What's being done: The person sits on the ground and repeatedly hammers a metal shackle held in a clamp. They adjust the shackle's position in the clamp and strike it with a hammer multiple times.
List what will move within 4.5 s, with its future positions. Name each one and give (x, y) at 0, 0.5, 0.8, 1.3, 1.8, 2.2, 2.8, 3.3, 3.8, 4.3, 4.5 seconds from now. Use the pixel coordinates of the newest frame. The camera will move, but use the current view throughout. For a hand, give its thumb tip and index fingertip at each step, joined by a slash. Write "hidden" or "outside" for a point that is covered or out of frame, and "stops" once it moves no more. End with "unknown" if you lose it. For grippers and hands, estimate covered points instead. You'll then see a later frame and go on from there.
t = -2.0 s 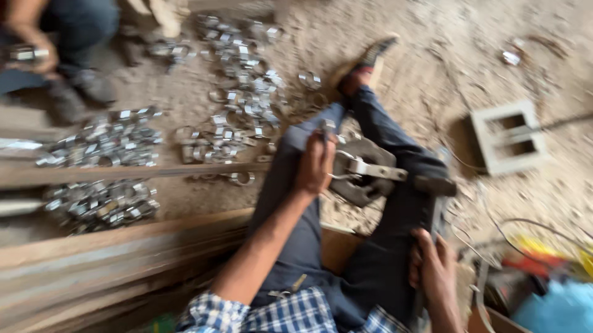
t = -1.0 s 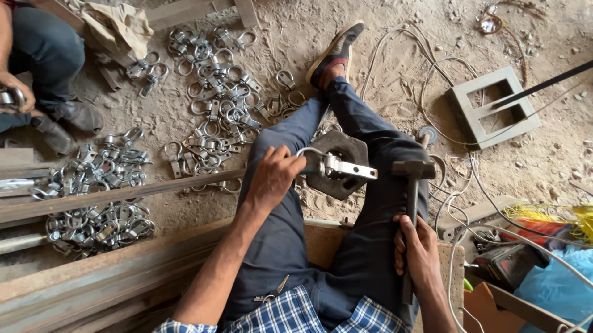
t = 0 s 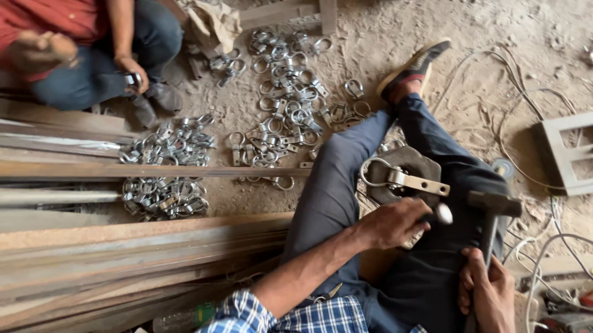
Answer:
blue steel punch: (430, 216) (432, 232) (428, 220) (428, 223) (421, 218) (420, 219) (423, 215) (370, 155) outside (421, 197) (419, 188)
left hand: (429, 227)/(428, 214) (427, 239)/(429, 222) (427, 233)/(427, 215) (427, 235)/(428, 217) (421, 224)/(424, 209) (422, 228)/(425, 210) (422, 227)/(421, 213) (362, 153)/(371, 165) outside (425, 211)/(424, 191) (427, 197)/(422, 192)
right hand: (475, 250)/(461, 253) (460, 250)/(459, 261) (461, 251)/(460, 262) (463, 251)/(462, 266) (467, 249)/(470, 257) (462, 258)/(455, 265) (473, 256)/(458, 258) (468, 253)/(454, 253) (469, 252)/(454, 255) (479, 251)/(465, 251) (482, 253)/(467, 255)

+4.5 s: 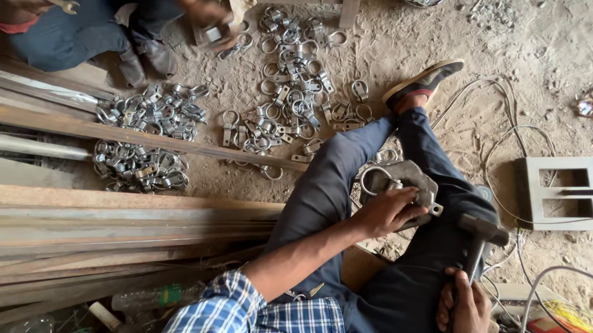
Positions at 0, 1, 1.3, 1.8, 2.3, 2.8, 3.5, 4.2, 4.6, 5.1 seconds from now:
blue steel punch: (417, 201) (420, 197) (421, 196) (417, 196) (412, 191) (400, 169) (361, 202) (361, 193) (362, 164) (436, 270)
metal ring shackle with flat strap: (398, 193) (400, 193) (403, 194) (402, 193) (401, 190) (404, 193) (393, 205) (392, 206) (394, 200) (404, 198)
left hand: (425, 212)/(419, 205) (428, 208)/(422, 203) (429, 208)/(424, 201) (428, 206)/(425, 201) (422, 200)/(417, 195) (400, 173)/(401, 181) (360, 188)/(368, 189) (366, 191)/(369, 184) (372, 175)/(361, 168) (418, 262)/(436, 258)

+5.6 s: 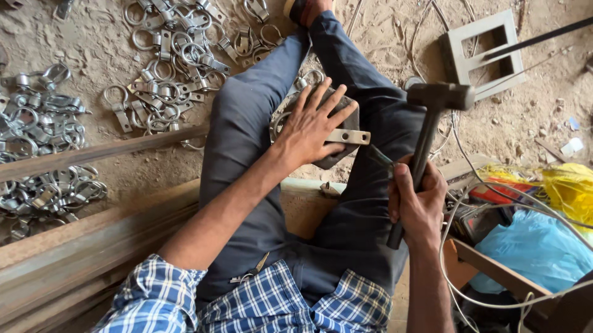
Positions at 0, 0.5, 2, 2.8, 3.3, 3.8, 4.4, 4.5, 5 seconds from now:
dark steel hammer: (423, 148) (422, 120) (404, 92) (400, 87) (416, 167) (421, 158) (412, 180) (412, 177) (409, 166)
blue steel punch: (383, 159) (379, 140) (365, 123) (369, 119) (369, 123) (366, 120) (337, 102) (336, 105) (344, 111)
metal ring shackle with flat strap: (328, 135) (329, 122) (291, 125) (300, 121) (302, 125) (308, 122) (345, 122) (347, 122) (342, 112)
left hand: (340, 150)/(354, 103) (337, 137)/(342, 114) (352, 133)/(352, 114) (367, 127)/(368, 110) (367, 131)/(368, 113) (370, 128)/(370, 109) (361, 106)/(357, 94) (359, 114)/(356, 100) (361, 116)/(355, 104)
right hand: (399, 164)/(397, 171) (408, 134)/(401, 141) (393, 111)/(387, 119) (391, 105)/(385, 116) (407, 184)/(402, 190) (410, 184)/(416, 183) (418, 195)/(394, 201) (420, 191)/(395, 197) (418, 181)/(391, 190)

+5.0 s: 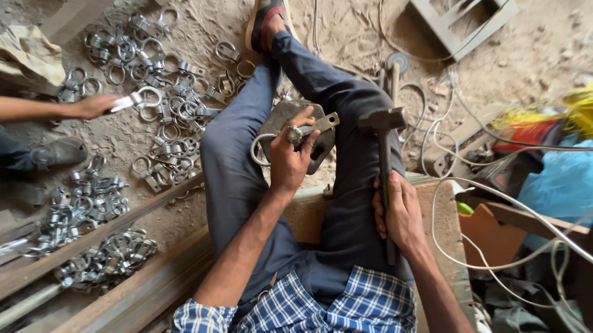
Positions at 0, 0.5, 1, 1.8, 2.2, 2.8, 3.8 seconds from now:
dark steel hammer: (385, 160) (381, 157) (379, 155) (377, 153) (380, 160) (373, 171) (368, 172)
blue steel punch: (302, 132) (308, 138) (304, 136) (304, 134) (312, 137) stops
metal ring shackle with flat strap: (295, 137) (295, 131) (298, 127) (293, 129) (287, 139) (275, 155) (275, 156)
left hand: (319, 131)/(311, 122) (322, 134)/(314, 123) (320, 130)/(312, 120) (320, 129)/(313, 120) (324, 134)/(317, 123) (322, 145)/(316, 127) (318, 143)/(316, 127)
right hand: (395, 172)/(376, 187) (393, 167)/(372, 186) (392, 165)/(371, 184) (391, 163)/(370, 184) (390, 175)/(372, 191) (381, 186)/(367, 199) (372, 184)/(362, 199)

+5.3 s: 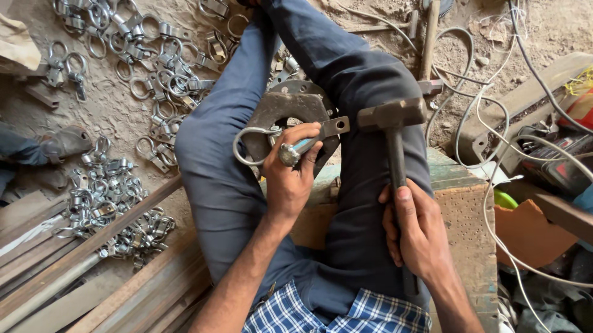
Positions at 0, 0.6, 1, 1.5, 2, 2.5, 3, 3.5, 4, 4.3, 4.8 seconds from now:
dark steel hammer: (397, 166) (394, 165) (394, 163) (394, 161) (395, 161) (394, 162) (396, 169) (398, 172) (396, 180) (387, 188) (470, 192)
blue steel punch: (298, 148) (303, 147) (299, 147) (295, 148) (296, 149) (304, 147) (303, 148) (313, 143) (323, 141) (330, 137) (331, 143)
metal ring shackle with flat strap: (285, 138) (285, 137) (285, 135) (285, 134) (288, 134) (284, 137) (286, 141) (285, 143) (281, 149) (277, 148) (283, 152)
left hand: (322, 142)/(314, 130) (327, 143)/(318, 129) (323, 139)/(314, 127) (323, 142)/(313, 128) (323, 141)/(314, 129) (327, 139)/(317, 127) (326, 141)/(318, 129) (332, 140)/(327, 128) (334, 144)/(328, 125) (335, 144)/(328, 122) (337, 149)/(329, 135)
right hand: (403, 187)/(383, 201) (401, 186)/(381, 199) (402, 183)/(382, 199) (402, 183)/(382, 199) (403, 182)/(382, 199) (402, 184)/(381, 201) (407, 188)/(383, 202) (408, 190)/(385, 203) (400, 202)/(385, 216) (385, 212)/(385, 225) (416, 233)/(424, 230)

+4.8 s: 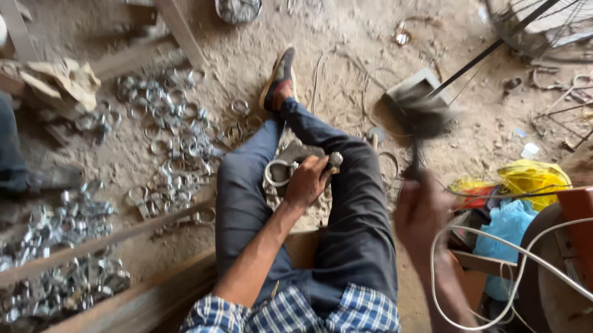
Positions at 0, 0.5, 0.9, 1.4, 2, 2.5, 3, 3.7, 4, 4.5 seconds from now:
dark steel hammer: (417, 157) (373, 186) (387, 188) (382, 183) (380, 183) (380, 184) (380, 180) stops
blue steel punch: (331, 164) (330, 157) (310, 154) (311, 155) (320, 153) (320, 155) (317, 153) (320, 150) (320, 151) (311, 151)
metal ring shackle with flat strap: (296, 169) (297, 164) (303, 161) (303, 157) (300, 157) (301, 156) (304, 154) stops
left hand: (334, 168)/(329, 159) (335, 163)/(330, 156) (324, 155)/(321, 148) (328, 155)/(324, 147) (333, 155)/(328, 149) (333, 157)/(328, 149) (330, 154)/(327, 147) (331, 154)/(327, 146) (332, 155)/(329, 146) (328, 152)/(324, 142)
right hand: (395, 185)/(397, 192) (380, 207)/(367, 217) (396, 197)/(378, 207) (392, 192)/(374, 204) (391, 192)/(371, 205) (389, 192)/(371, 204) (390, 190)/(371, 203) stops

